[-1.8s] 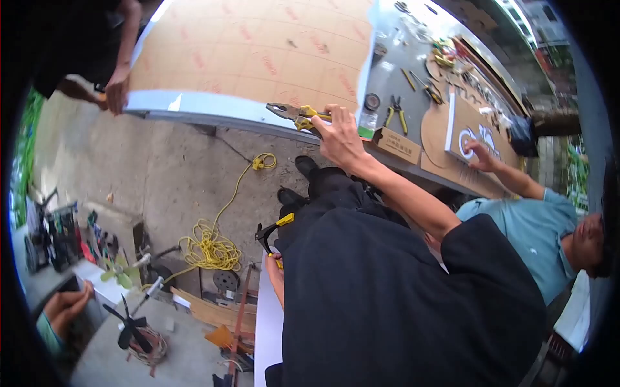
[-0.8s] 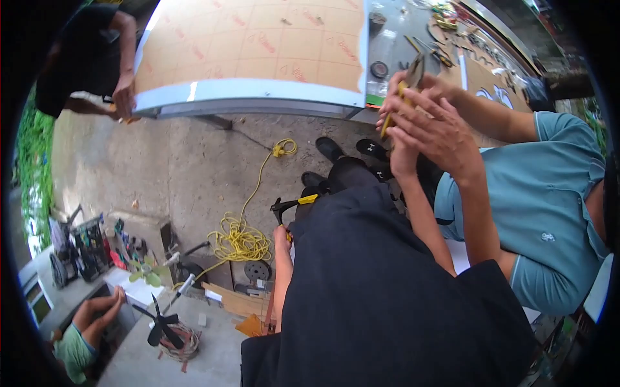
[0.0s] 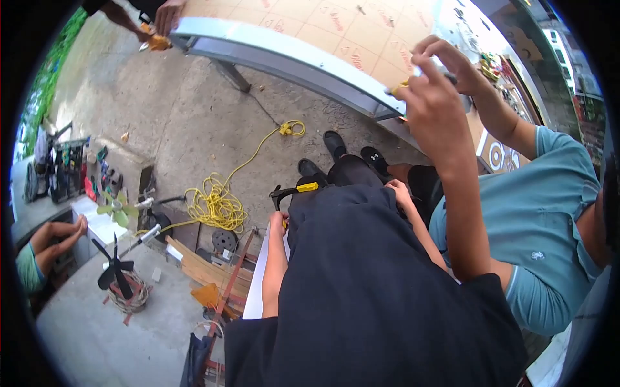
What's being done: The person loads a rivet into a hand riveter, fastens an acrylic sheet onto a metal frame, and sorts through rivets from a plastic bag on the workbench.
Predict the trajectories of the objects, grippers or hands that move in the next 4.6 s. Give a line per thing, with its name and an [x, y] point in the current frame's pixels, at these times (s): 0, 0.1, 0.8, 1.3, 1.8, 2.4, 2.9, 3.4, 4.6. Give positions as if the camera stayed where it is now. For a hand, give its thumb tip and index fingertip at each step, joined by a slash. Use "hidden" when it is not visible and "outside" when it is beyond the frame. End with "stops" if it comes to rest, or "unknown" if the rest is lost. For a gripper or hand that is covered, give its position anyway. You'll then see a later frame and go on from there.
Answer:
left hand: [283, 213]/[286, 212] [283, 214]/[285, 214] [290, 217]/[293, 216] [291, 218]/[292, 218] [289, 217]/[290, 217] [288, 216]/[290, 216] [289, 216]/[290, 216] [288, 215]/[288, 215] [294, 222]/[294, 223]
right hand: [386, 181]/[388, 180] [388, 175]/[391, 171] [413, 155]/[403, 141] [423, 166]/[416, 156] [429, 194]/[425, 184] [433, 204]/[430, 195] [404, 166]/[404, 157] [384, 183]/[385, 180] [343, 87]/[344, 57]

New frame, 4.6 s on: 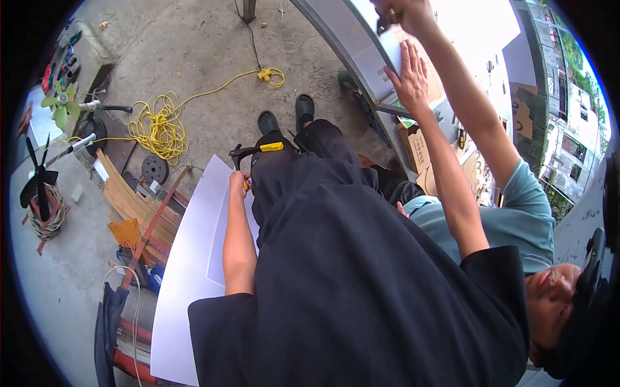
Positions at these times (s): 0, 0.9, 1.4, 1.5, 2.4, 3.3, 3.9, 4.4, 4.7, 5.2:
black hand riveter with yellow grips: [245, 153] [238, 149] [244, 127] [245, 127] [239, 112] [241, 137] [224, 140] [225, 157] [233, 143] [236, 134]
yellow and black combination pliers: [389, 17] [389, 17] [412, 79] [405, 81] [353, 57] [334, 85] [328, 109] [356, 137] [382, 147] [417, 164]
left hand: [247, 173]/[247, 174] [239, 170]/[238, 171] [239, 150]/[235, 144] [239, 151]/[236, 146] [276, 163]/[262, 141] [262, 177]/[260, 171] [234, 151]/[228, 156] [227, 171]/[221, 168] [231, 157]/[224, 152] [232, 150]/[220, 140]
right hand: [386, 67]/[405, 43] [421, 44]/[410, 24] [435, 89]/[427, 72] [434, 91]/[420, 78] [385, 69]/[354, 59] [373, 115]/[335, 96] [345, 137]/[349, 133] [380, 148]/[387, 145] [406, 148]/[411, 148] [438, 154]/[439, 162]

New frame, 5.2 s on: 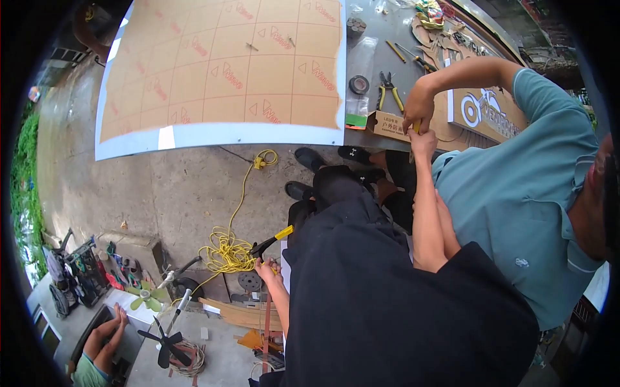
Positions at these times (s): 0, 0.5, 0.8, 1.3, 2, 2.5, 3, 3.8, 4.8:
black hand riveter with yellow grips: [264, 246] [267, 245] [269, 252] [286, 234] [223, 220] [222, 198] [210, 202] [198, 221] [200, 222]
yellow and black combination pliers: [417, 128] [422, 106] stops
left hand: [270, 258]/[259, 257] [272, 258]/[261, 260] [279, 265]/[271, 266] [297, 249]/[289, 254] [256, 238]/[239, 241] [244, 240]/[231, 224] [211, 250]/[201, 229] [238, 267]/[209, 225] [220, 248]/[217, 232]
right hand: [407, 125]/[417, 128] [380, 104]/[377, 105] [370, 80]/[375, 73] [372, 82]/[375, 81] [373, 88]/[379, 86] [263, 167]/[261, 165] [277, 177]/[269, 179] [197, 237]/[200, 225] [238, 139]/[249, 136]

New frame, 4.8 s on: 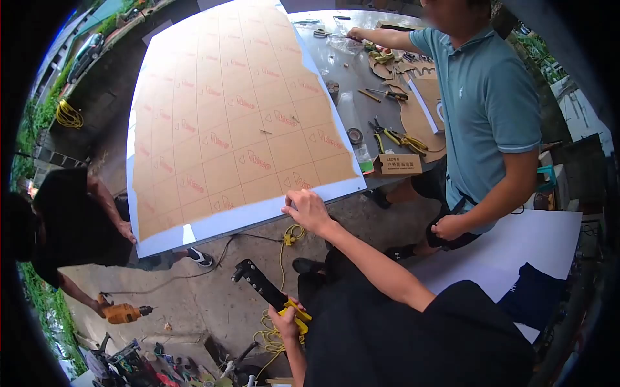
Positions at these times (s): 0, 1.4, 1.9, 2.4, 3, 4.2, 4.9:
black hand riveter with yellow grips: [268, 290] [271, 285] [271, 297] [273, 298] [273, 296] [263, 302] [261, 303]
left hand: [294, 307]/[286, 295] [298, 303]/[290, 293] [288, 300]/[292, 304] [284, 303]/[293, 309] [290, 302]/[294, 307] [280, 306]/[282, 308] [288, 305]/[280, 301]
right hand: [284, 209]/[292, 205] [333, 269]/[338, 266] [335, 274]/[340, 268] [340, 273]/[344, 267] [343, 275]/[348, 270] [340, 279]/[345, 274] [309, 267]/[305, 272]

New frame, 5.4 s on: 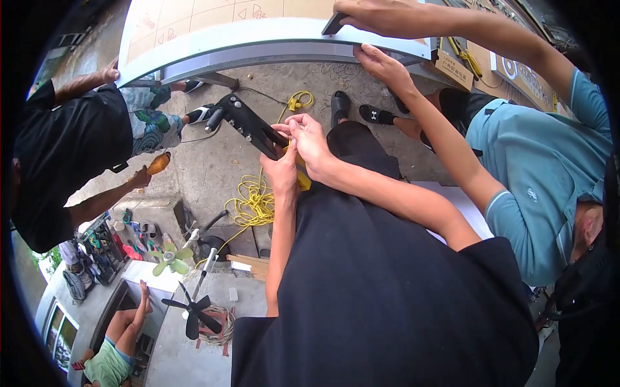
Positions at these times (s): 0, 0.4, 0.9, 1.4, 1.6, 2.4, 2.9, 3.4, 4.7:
black hand riveter with yellow grips: [260, 134] [233, 146] [219, 165] [234, 168] [231, 167] [232, 165] [233, 170] [250, 185] [292, 202]
left hand: [295, 138]/[286, 131] [265, 144]/[258, 142] [243, 163]/[238, 163] [256, 169]/[252, 170] [252, 168]/[250, 169] [254, 169]/[251, 169] [255, 175]/[252, 176] [268, 192]/[265, 193] [304, 212]/[301, 210]
right hand: [293, 117]/[287, 121] [301, 120]/[305, 113] [353, 63]/[380, 30] [329, 63]/[344, 25] [334, 56]/[350, 23] [298, 91]/[307, 48] [338, 46]/[342, 19] [329, 29]/[348, 4] [342, 24]/[357, 3]

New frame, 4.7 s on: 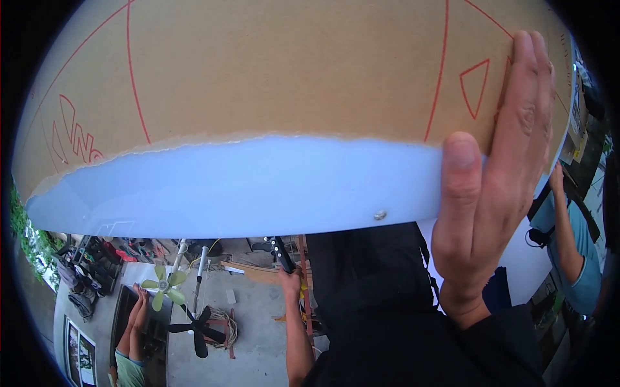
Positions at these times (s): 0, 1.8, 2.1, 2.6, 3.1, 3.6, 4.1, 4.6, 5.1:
black hand riveter with yellow grips: [284, 256] [236, 227] [203, 339] hidden hidden outside outside outside outside
small metal rivet: hidden hidden hidden outside hidden [502, 190] hidden [571, 80] [526, 36]
left hand: [299, 269]/[295, 267] [246, 251]/[239, 246] [247, 344]/[236, 339] outside outside outside outside outside outside

